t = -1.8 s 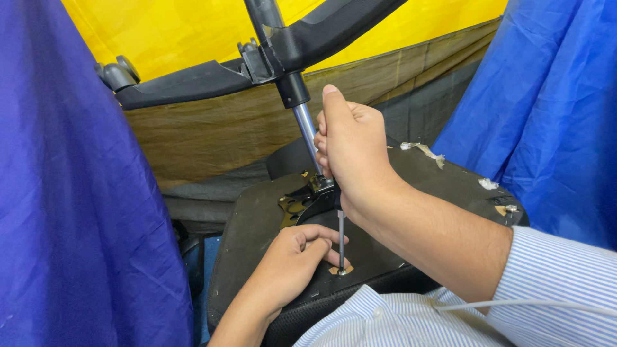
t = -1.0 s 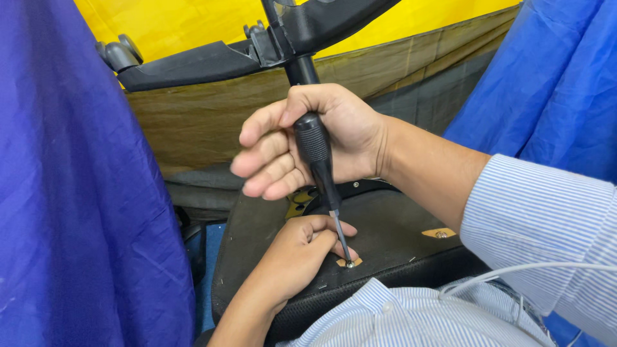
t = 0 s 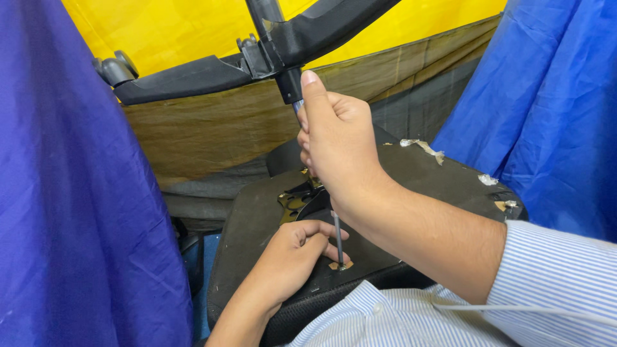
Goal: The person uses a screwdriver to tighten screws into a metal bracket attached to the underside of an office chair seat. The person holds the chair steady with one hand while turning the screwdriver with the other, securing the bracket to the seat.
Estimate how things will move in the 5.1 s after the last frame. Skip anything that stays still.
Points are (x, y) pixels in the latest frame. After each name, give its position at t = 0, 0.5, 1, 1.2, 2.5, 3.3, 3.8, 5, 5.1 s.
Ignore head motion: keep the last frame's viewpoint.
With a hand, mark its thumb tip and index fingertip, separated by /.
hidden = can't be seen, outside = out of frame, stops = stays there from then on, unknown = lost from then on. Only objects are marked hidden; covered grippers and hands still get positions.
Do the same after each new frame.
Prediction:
black-handled screwdriver: (332, 193) (310, 184) (307, 194) (310, 196) (406, 130) (424, 151) (420, 152) (429, 147) (427, 152)
left hand: (327, 237)/(347, 238) (326, 236)/(345, 236) (329, 235)/(348, 237) (329, 234)/(347, 238) (356, 254)/(364, 244) (420, 265)/(425, 236) (416, 265)/(419, 237) stops
right hand: (309, 73)/(314, 131) (290, 109)/(268, 128) (263, 98)/(282, 164) (248, 103)/(299, 159) (395, 34)/(375, 64) (421, 67)/(402, 92) (416, 68)/(399, 91) (429, 61)/(415, 87) (423, 65)/(411, 93)

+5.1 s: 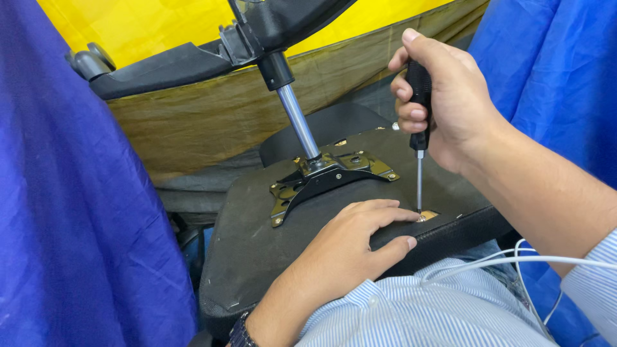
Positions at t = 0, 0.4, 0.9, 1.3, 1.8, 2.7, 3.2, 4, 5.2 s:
black-handled screwdriver: (419, 130) (422, 132) (425, 130) (413, 130) (413, 137) (423, 132) (401, 91) (390, 111) (388, 111)
left hand: (410, 247)/(415, 219) (409, 248)/(412, 218) (410, 247)/(413, 219) (410, 248)/(413, 220) (411, 252)/(414, 222) (409, 249)/(412, 221) (389, 223)/(381, 187) (391, 194)/(387, 179) (391, 193)/(388, 180)
right hand: (411, 35)/(400, 67) (417, 35)/(405, 67) (420, 33)/(411, 65) (410, 32)/(385, 71) (395, 53)/(416, 80) (412, 49)/(409, 75) (396, 15)/(393, 39) (382, 38)/(367, 71) (389, 29)/(362, 66)

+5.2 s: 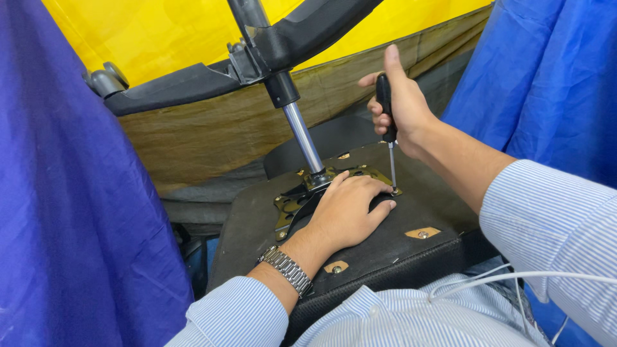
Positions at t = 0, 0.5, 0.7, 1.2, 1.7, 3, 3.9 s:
black-handled screwdriver: (389, 128) (392, 128) (390, 130) (388, 126) (371, 115) (322, 138) (346, 200)
left hand: (391, 206)/(388, 193) (391, 206)/(388, 192) (391, 206)/(388, 191) (368, 194)/(371, 173) (286, 234)/(266, 202) (286, 240)/(273, 231) (268, 195)/(274, 227)
right hand: (391, 52)/(365, 85) (386, 71)/(374, 78) (379, 62)/(377, 90) (367, 84)/(374, 86) (390, 77)/(357, 103) (316, 132)/(314, 133) (361, 131)/(360, 188)

